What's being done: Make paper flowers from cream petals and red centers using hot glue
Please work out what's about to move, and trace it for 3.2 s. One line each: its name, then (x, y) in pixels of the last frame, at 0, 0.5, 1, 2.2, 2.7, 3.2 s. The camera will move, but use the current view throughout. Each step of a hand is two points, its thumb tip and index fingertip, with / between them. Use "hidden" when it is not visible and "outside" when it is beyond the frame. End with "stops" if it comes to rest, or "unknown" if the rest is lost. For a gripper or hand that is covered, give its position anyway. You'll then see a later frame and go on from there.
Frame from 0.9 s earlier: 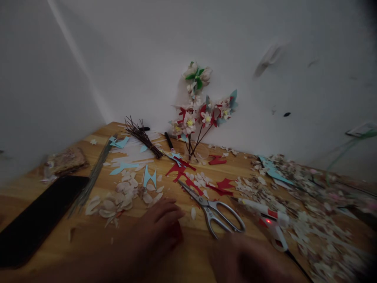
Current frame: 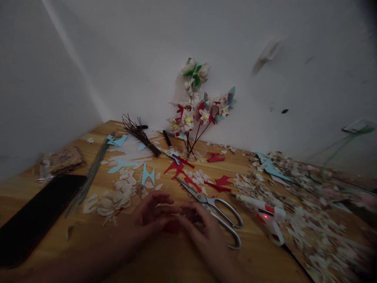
small red paper square: (172, 226) (182, 227) (190, 238) (170, 214) (140, 185) (110, 161)
left hand: (167, 218)/(167, 198) (163, 222)/(166, 197) (173, 232)/(175, 208) (167, 212)/(159, 184) (144, 186)/(136, 166) (111, 156)/(107, 145)
right hand: (180, 216)/(178, 212) (195, 204)/(198, 218) (201, 202)/(201, 226) (213, 196)/(211, 217) (186, 223)/(194, 214) (188, 213)/(193, 218)

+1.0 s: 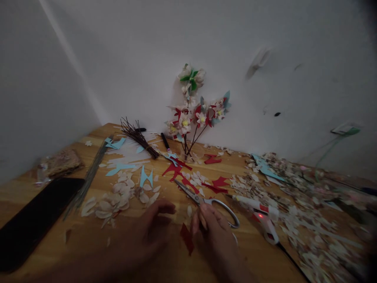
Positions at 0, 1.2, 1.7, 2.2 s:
small red paper square: (187, 238) (168, 215) (139, 186) (110, 163)
left hand: (171, 232)/(173, 209) (165, 213)/(158, 185) (143, 188)/(135, 169) (111, 158)/(106, 148)
right hand: (198, 203)/(198, 226) (209, 196)/(208, 217) (184, 223)/(191, 214) (186, 214)/(190, 218)

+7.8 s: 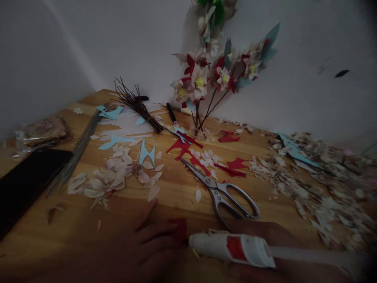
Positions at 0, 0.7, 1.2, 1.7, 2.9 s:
white hot glue gun: (232, 248) (226, 226) (228, 228) (229, 230) (233, 244)
right hand: (229, 265)/(231, 255) (224, 239)/(217, 239) unknown

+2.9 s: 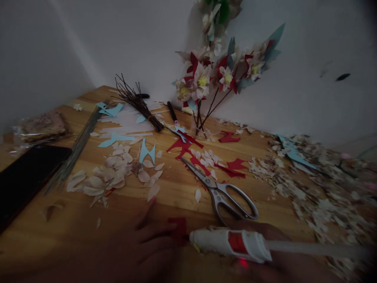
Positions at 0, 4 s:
right hand: (229, 253)/(227, 260) (231, 266)/(216, 247)

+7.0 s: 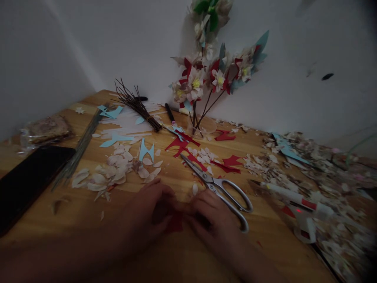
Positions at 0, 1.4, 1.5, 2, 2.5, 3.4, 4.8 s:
left hand: (165, 212)/(173, 201) (163, 221)/(186, 212) (163, 221)/(188, 214) (158, 216)/(182, 202) (166, 214)/(178, 189) (165, 218)/(179, 208) (168, 223)/(187, 198)
right hand: (189, 212)/(187, 218) (184, 229)/(184, 232) (185, 228)/(185, 232) (188, 217)/(184, 215) (187, 218)/(183, 218) (189, 218)/(182, 223) (188, 221)/(184, 221)

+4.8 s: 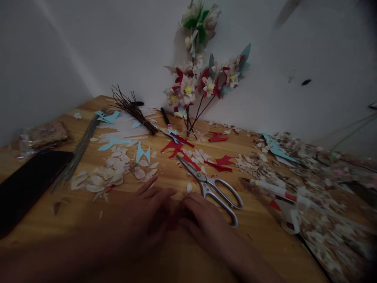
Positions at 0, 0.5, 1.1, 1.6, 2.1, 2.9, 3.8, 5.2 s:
small red paper square: (172, 224) hidden hidden hidden hidden hidden (172, 209) (166, 205)
left hand: (163, 219)/(180, 195) (162, 220)/(177, 199) (159, 231)/(185, 216) (164, 223)/(185, 210) (161, 229)/(176, 217) (159, 226)/(173, 211) (155, 211)/(161, 181) (176, 212)/(159, 186)
right hand: (183, 218)/(179, 218) (182, 220)/(178, 221) (183, 229)/(175, 233) (182, 221)/(176, 223) (179, 224)/(174, 226) (177, 229)/(173, 230) (184, 215)/(177, 215) (176, 219)/(174, 219)

